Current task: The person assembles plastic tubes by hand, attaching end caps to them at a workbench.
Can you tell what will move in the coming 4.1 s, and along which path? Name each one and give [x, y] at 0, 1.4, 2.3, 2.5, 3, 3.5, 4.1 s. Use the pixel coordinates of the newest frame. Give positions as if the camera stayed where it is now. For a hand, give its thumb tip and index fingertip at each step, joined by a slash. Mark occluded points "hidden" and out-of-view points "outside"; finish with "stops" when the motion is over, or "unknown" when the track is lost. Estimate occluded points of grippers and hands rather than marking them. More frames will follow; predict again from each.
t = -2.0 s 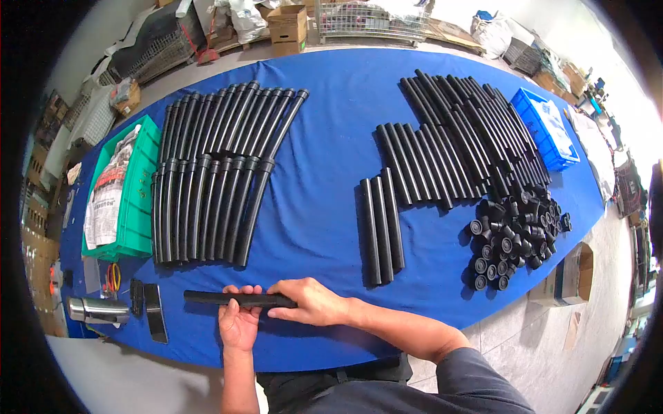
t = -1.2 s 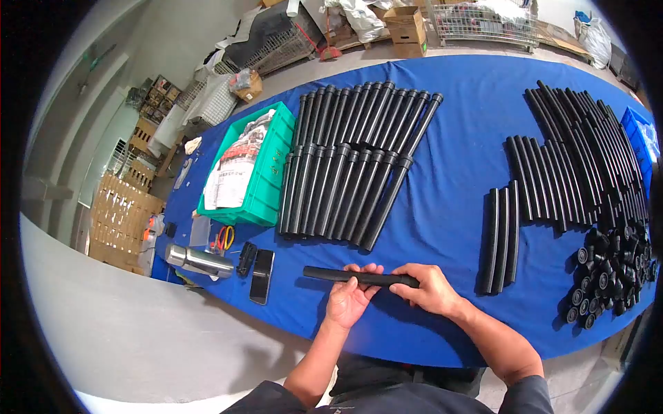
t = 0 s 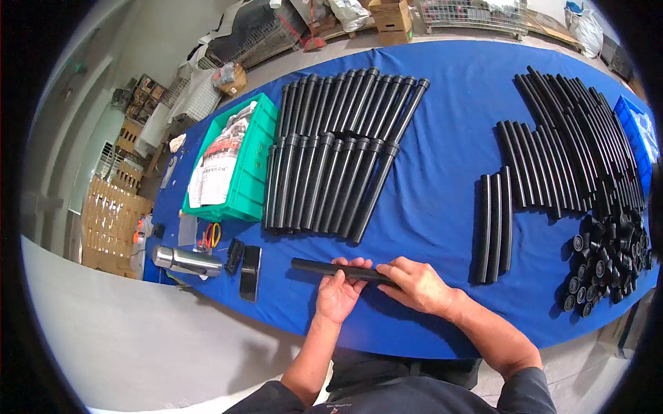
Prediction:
black plastic tube with end cap: [347, 271] [352, 271] [357, 237] [372, 174] [434, 100] [423, 99] [423, 110]
left hand: [340, 273]/[343, 262] [341, 273]/[344, 261] [355, 252]/[354, 233] [378, 183]/[370, 167] [435, 108]/[425, 104] [430, 110]/[415, 98] [474, 355]/[469, 349]
right hand: [383, 288]/[381, 268] [385, 280]/[384, 270] [396, 273]/[390, 259] [395, 296]/[381, 288] [393, 291]/[378, 286] [391, 291]/[378, 286] [394, 316]/[386, 310]

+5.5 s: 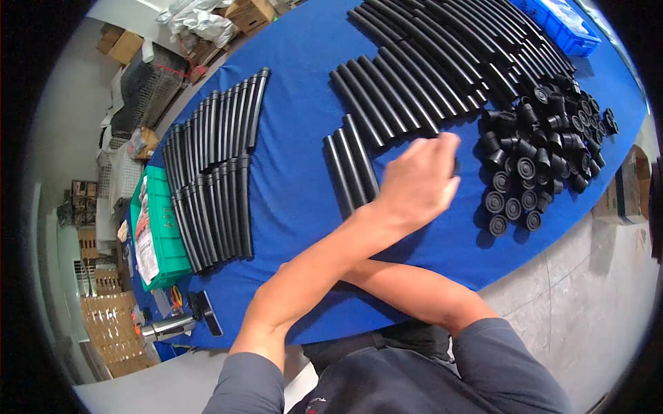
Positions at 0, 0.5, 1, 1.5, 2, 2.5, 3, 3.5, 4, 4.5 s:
black plastic tube: [339, 178] [339, 178] [339, 178] [339, 178] [339, 178] [339, 178] [339, 178] [339, 178] [327, 199] [168, 229]
black round end cap: [454, 166] [273, 218] stops
bunch of three black end caps: [501, 211] [501, 211] [501, 211] [505, 205] [481, 206] [240, 264] [240, 275] [240, 283] stops
left hand: [451, 177]/[445, 145] [284, 216]/[268, 194] [397, 220]/[420, 204] [504, 232]/[518, 215] [483, 236]/[484, 227] [265, 277]/[252, 257] [253, 281]/[237, 261] [331, 200]/[321, 176] [338, 204]/[315, 185] [184, 243]/[172, 220]
right hand: [291, 306]/[290, 302] [286, 313]/[289, 308] [285, 309]/[289, 308] [287, 319]/[292, 318] [286, 317]/[291, 317] [288, 310]/[296, 309] [285, 309]/[292, 309] [286, 306]/[289, 306] [287, 309]/[294, 309] [288, 306]/[297, 306]

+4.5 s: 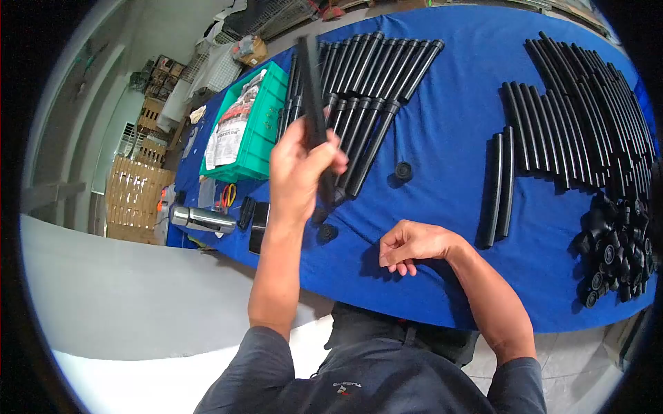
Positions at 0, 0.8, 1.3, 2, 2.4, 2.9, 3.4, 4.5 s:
black plastic tube: [315, 119] [369, 252] [371, 252] [370, 253] [378, 237] [342, 263] [336, 262] [349, 205]
black round end cap: [403, 171] [403, 171] [403, 171] [403, 171] [403, 171] [403, 171] hidden [425, 178]
bunch of three black end caps: [327, 219] [327, 219] [319, 206] [323, 211] [322, 203] stops
left hand: [339, 142]/[328, 113] [339, 239]/[332, 205] [335, 216]/[330, 197] [336, 217]/[318, 196] [371, 258]/[360, 230] [348, 275]/[345, 254] [339, 282]/[337, 258] [330, 220]/[320, 214]
right hand: [384, 264]/[388, 267] [379, 232]/[384, 234] [379, 234]/[385, 236] [378, 233]/[384, 235] [377, 231]/[382, 230] [408, 191]/[396, 166] [409, 190]/[412, 167] [385, 217]/[375, 205]

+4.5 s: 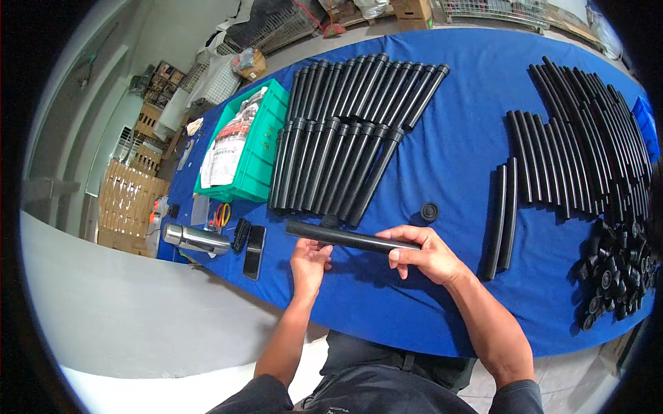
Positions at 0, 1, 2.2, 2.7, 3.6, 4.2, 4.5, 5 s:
black plastic tube: [352, 239] [363, 274] [346, 219] [346, 219] [355, 216] stops
black round end cap: [429, 212] [429, 212] [410, 219] [412, 221] [418, 230] stops
left hand: [329, 249]/[319, 242] [339, 284]/[361, 270] [368, 224]/[357, 205] [372, 222]/[362, 208] [363, 217]/[358, 204] stops
right hand: [390, 254]/[379, 239] [376, 288]/[365, 265] [404, 226]/[408, 208] [403, 232]/[408, 211] [401, 238]/[407, 219] [402, 239]/[406, 220] stops

